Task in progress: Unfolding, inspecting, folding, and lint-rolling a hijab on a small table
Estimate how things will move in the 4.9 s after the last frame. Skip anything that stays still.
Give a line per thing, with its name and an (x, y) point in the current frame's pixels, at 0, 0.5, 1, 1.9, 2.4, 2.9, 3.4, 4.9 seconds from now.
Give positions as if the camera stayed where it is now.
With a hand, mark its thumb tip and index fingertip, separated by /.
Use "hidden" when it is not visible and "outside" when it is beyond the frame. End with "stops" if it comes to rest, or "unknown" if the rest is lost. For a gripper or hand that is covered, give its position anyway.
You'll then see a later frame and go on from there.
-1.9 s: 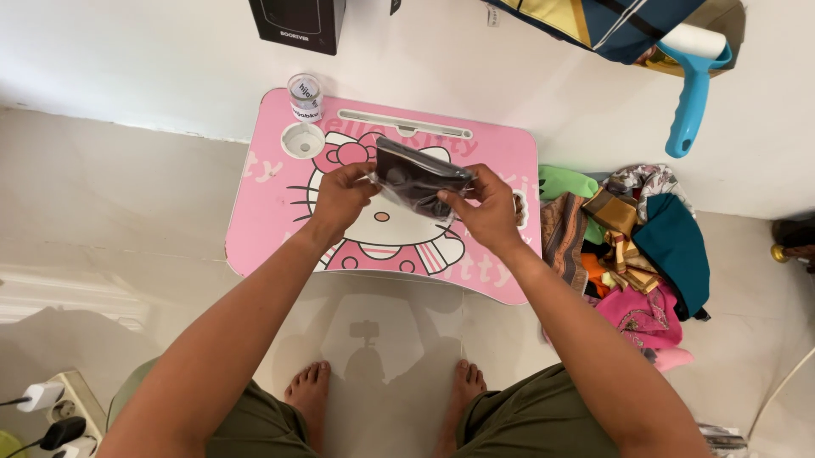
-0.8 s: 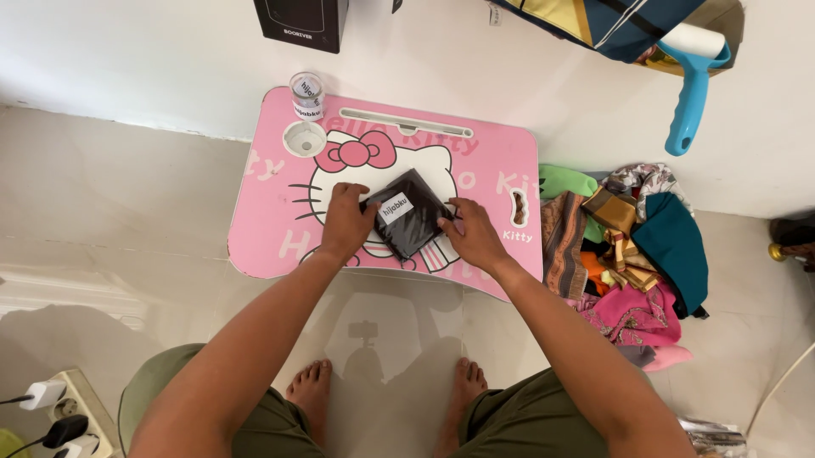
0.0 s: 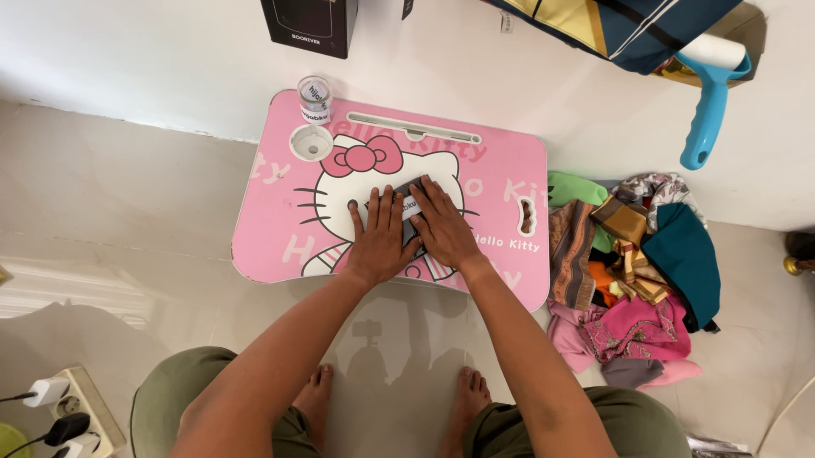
black hijab in labeled plastic bag: (407, 214) (408, 213) (407, 213) (407, 214) (409, 211) (408, 212) (408, 210) (455, 173)
left hand: (420, 238)/(400, 196) (421, 238)/(400, 197) (420, 238)/(400, 198) (419, 235)/(405, 195) (419, 234)/(405, 195) (419, 235)/(404, 195) (419, 234)/(405, 193) (442, 198)/(433, 180)

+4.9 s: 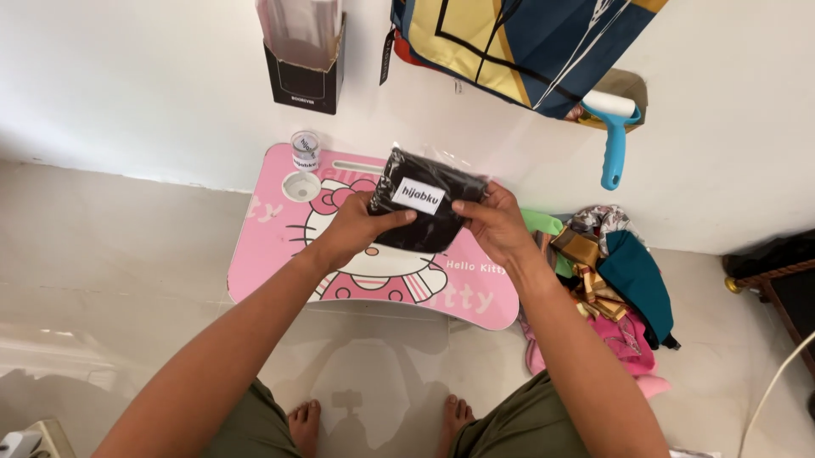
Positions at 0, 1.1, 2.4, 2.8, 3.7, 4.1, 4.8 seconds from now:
black hijab in labeled plastic bag: (427, 202) (424, 206) (422, 198) (444, 204) outside outside outside
left hand: (416, 220)/(409, 208) (393, 196)/(363, 163) (400, 201)/(392, 188) (415, 205)/(403, 191) outside (605, 444)/(600, 413) (466, 415)/(467, 386)
right hand: (452, 205)/(460, 182) (457, 205)/(463, 183) (452, 200)/(460, 179) (466, 202)/(483, 179) outside outside outside

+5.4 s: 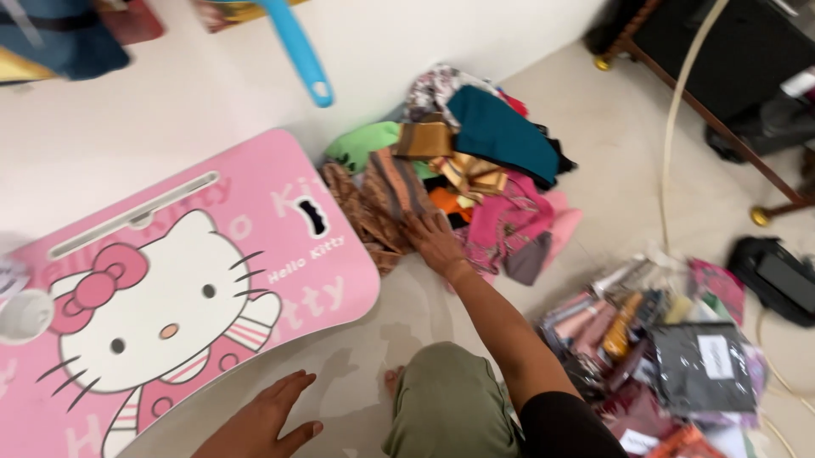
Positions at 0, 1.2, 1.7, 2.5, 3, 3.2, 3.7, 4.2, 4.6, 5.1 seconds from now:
brown patterned hijab with orange stripes: (382, 204) outside outside outside outside outside outside outside outside outside
left hand: (320, 426)/(313, 376) (35, 361)/(75, 334) outside (3, 351)/(72, 348) (35, 317)/(72, 306) (88, 322)/(93, 290) (85, 314)/(68, 285) (53, 329)/(30, 299) (104, 332)/(43, 299) (16, 333)/outside
right hand: (420, 238)/(403, 226) (142, 236)/(153, 223) outside/(248, 451) (113, 299)/(110, 315) (171, 241)/(181, 243) (136, 255)/(144, 256) (120, 286)/(123, 300) (124, 291)/(116, 302) (141, 289)/(135, 303) (209, 233)/(212, 240)

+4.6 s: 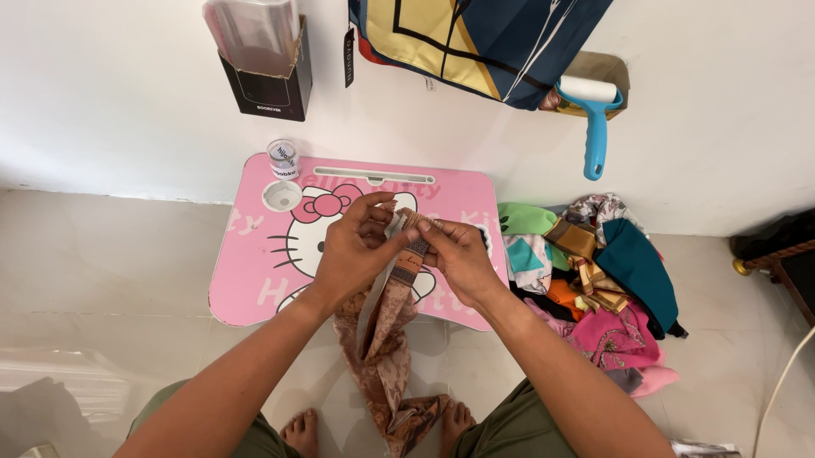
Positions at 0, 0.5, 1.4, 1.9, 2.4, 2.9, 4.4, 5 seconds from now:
brown patterned hijab with orange stripes: (382, 316) (388, 303) (401, 321) (401, 320) (398, 328) (423, 406) (428, 292) (389, 293)
left hand: (410, 234)/(391, 198) (354, 208)/(353, 187) (406, 257)/(408, 251) (409, 249)/(409, 247) (408, 256)/(405, 255) (429, 402)/(389, 416) (325, 282)/(343, 271) (357, 248)/(370, 247)
right hand: (422, 224)/(410, 229) (458, 215)/(453, 221) (426, 235)/(424, 236) (435, 236)/(442, 230) (417, 253)/(425, 243) (493, 353)/(504, 329) (666, 166)/(679, 174) (457, 219)/(455, 215)

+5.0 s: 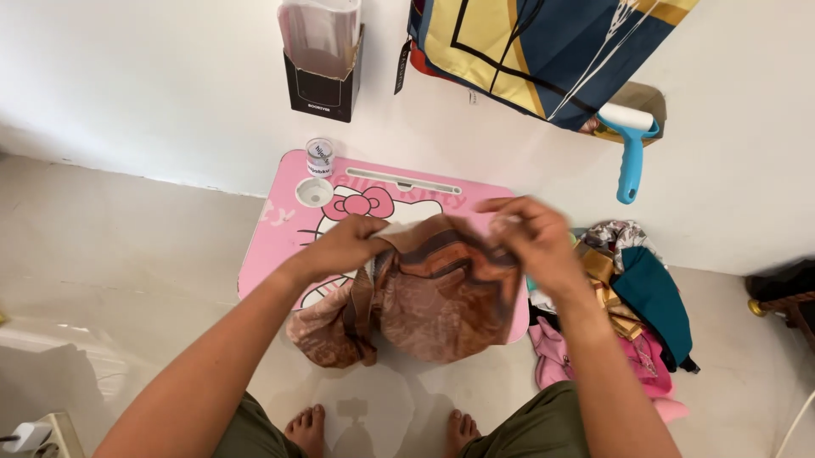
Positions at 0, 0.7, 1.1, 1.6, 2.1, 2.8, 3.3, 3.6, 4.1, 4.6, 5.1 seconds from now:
brown patterned hijab with orange stripes: (420, 293) (406, 326) (403, 309) (477, 285) (428, 278) (417, 296) (425, 291) (421, 291) (428, 310) stops
left hand: (391, 246)/(403, 247) (391, 248)/(406, 244) (394, 258)/(403, 246) (320, 249)/(334, 250) (355, 224)/(367, 226) (358, 265)/(351, 266) (376, 220)/(377, 214) (386, 211)/(387, 209) (447, 266)/(454, 225) (440, 264)/(444, 256) (441, 263)/(446, 259)
right hand: (495, 227)/(493, 222) (482, 266)/(484, 260) (454, 262)/(451, 250) (657, 219)/(641, 226) (536, 217)/(539, 211) (469, 266)/(471, 258) (490, 250)/(495, 244) (488, 228)/(492, 222) (447, 248)/(454, 242) stops

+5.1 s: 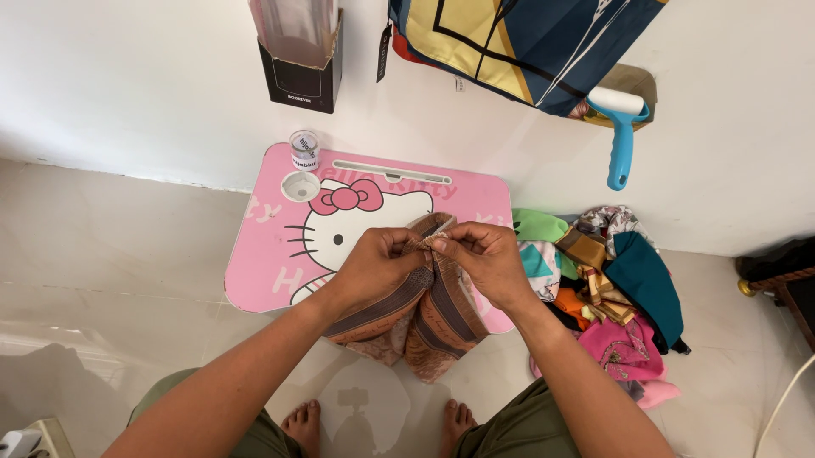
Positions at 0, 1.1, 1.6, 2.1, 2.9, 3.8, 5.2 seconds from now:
brown patterned hijab with orange stripes: (414, 308) (412, 310) (415, 312) (419, 314) (421, 318) (440, 282) (409, 337)
left hand: (429, 258)/(435, 253) (424, 249)/(431, 234) (428, 266)/(434, 255) (431, 264)/(435, 252) (428, 267)/(440, 241) (462, 301)/(470, 298) (431, 278)/(436, 275)
right hand: (435, 241)/(437, 238) (440, 236)/(445, 226) (445, 254)/(459, 238) (445, 254)/(449, 244) (451, 255)/(447, 248) (485, 299)/(484, 294) (451, 265)/(452, 254)

